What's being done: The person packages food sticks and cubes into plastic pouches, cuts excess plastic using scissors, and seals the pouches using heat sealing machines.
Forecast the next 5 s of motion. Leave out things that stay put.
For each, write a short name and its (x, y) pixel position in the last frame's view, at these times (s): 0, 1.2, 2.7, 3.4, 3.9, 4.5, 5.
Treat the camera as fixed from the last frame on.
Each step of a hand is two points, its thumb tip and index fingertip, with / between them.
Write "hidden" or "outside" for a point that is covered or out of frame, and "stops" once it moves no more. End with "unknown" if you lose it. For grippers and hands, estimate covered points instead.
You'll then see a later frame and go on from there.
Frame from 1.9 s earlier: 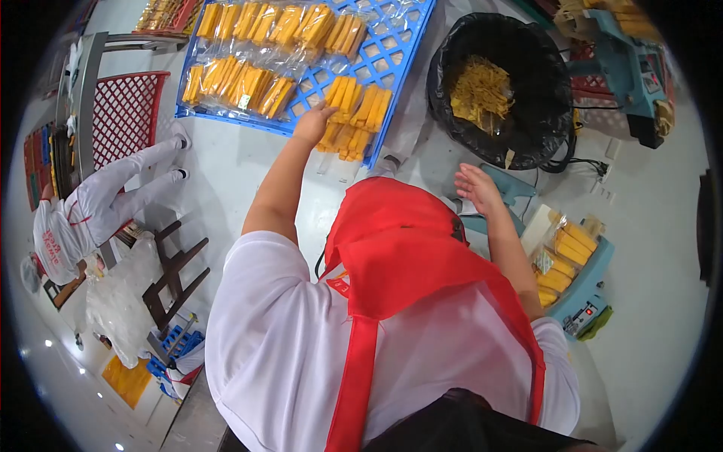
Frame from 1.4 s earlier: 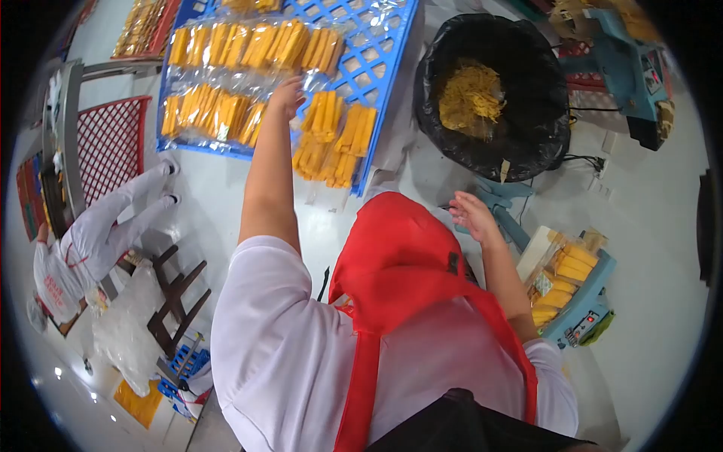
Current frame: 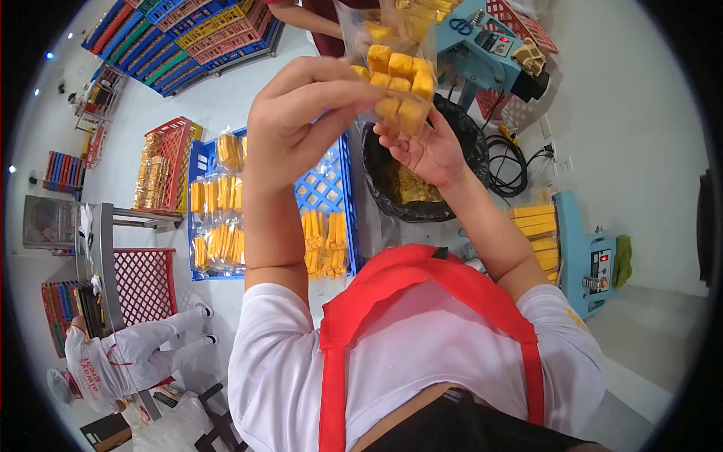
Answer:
clear pouch of yellow food sticks: (395, 81) (378, 108) (379, 116) (381, 147) (386, 137) (392, 145) (399, 143)
left hand: (357, 123)/(369, 87) (380, 154)/(347, 61) (372, 132)/(363, 84) (298, 141)/(360, 118) (329, 135)/(376, 113) (336, 150)/(379, 122) (355, 143)/(393, 125)
right hand: (429, 106)/(388, 110) (438, 129)/(388, 134) (402, 180)/(428, 124) (490, 145)/(487, 148) (428, 176)/(423, 140) (436, 186)/(438, 189) (445, 190)/(446, 180)

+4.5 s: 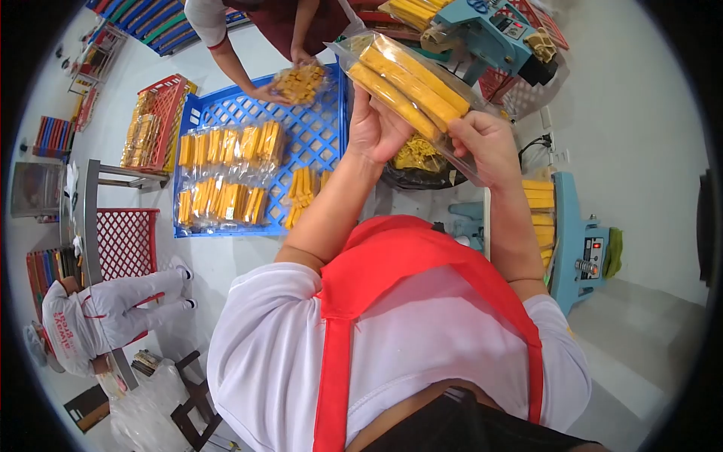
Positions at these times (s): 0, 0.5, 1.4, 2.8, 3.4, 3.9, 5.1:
clear pouch of yellow food sticks: (407, 86) (413, 86) (436, 99) (434, 98) (519, 125) (556, 151) (532, 96)
left hand: (352, 78)/(398, 60) (367, 83)/(406, 73) (375, 82)/(412, 73) (383, 80)/(410, 75) (488, 141)/(491, 63) (521, 175)/(542, 112) (536, 105)/(534, 49)
right hand: (451, 126)/(451, 132) (462, 128)/(463, 119) (514, 117)/(493, 103) (514, 109)/(496, 111) (531, 92)/(533, 101) (574, 127)/(571, 124) (550, 123)/(525, 99)

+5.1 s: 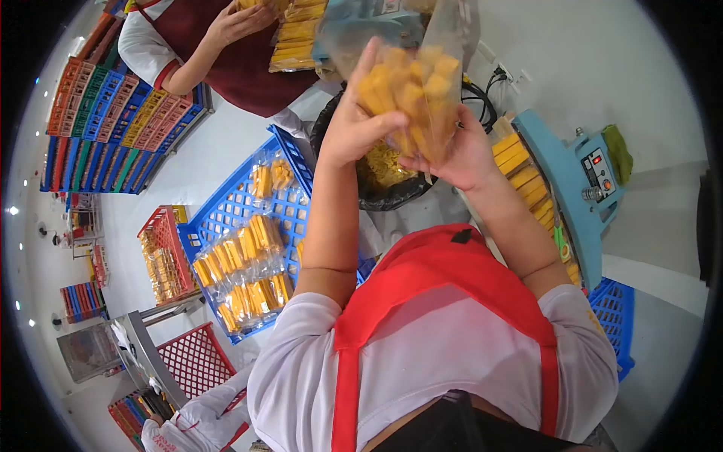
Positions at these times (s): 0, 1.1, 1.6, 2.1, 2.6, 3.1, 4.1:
clear pouch of yellow food sticks: (411, 96) (349, 69) (330, 89) (348, 75) (372, 85) (400, 152) (320, 238)
left hand: (408, 118)/(377, 45) (404, 122)/(295, 67) (346, 122)/(322, 78) (281, 105)/(317, 58) (336, 91)/(334, 55) (347, 147)/(392, 122) (298, 218)/(322, 202)
right hand: (455, 101)/(412, 98) (432, 84)/(390, 78) (420, 84)/(396, 68) (429, 92)/(389, 84) (430, 114)/(401, 78) (396, 54)/(348, 68) (306, 178)/(309, 184)

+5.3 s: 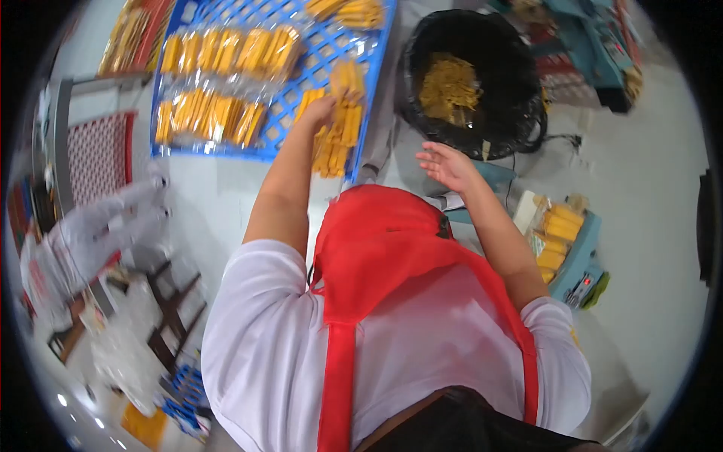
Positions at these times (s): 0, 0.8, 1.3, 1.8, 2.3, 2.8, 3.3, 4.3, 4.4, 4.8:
green-handled scissors: hidden (536, 301) (568, 308) stops
clear pouch of yellow food sticks: (563, 221) (563, 221) (545, 236) (554, 233) (550, 218) (553, 211) (553, 208) (550, 201) (552, 204) (545, 189)
clear pouch of yellow food sticks: hidden (526, 349) (526, 349) (526, 349) (526, 349) (526, 349) (526, 349) (513, 339) (509, 336) (508, 342)
left hand: (343, 96)/(338, 99) (587, 239)/(583, 237) (576, 258)/(577, 249) (582, 259)/(580, 244) (578, 253)/(574, 237) (580, 227)/(586, 216) (574, 230)/(566, 222) (572, 221)/(564, 217) (573, 225)/(565, 222) (568, 207)/(560, 205)
right hand: (434, 145)/(424, 147) (543, 306)/(552, 306) (575, 312)/(573, 313) (575, 300)/(579, 297) (560, 272)/(563, 274) (545, 296)/(552, 301) (544, 294)/(546, 295) (515, 326)/(517, 332) (513, 323)/(515, 328) (502, 325)/(513, 341)

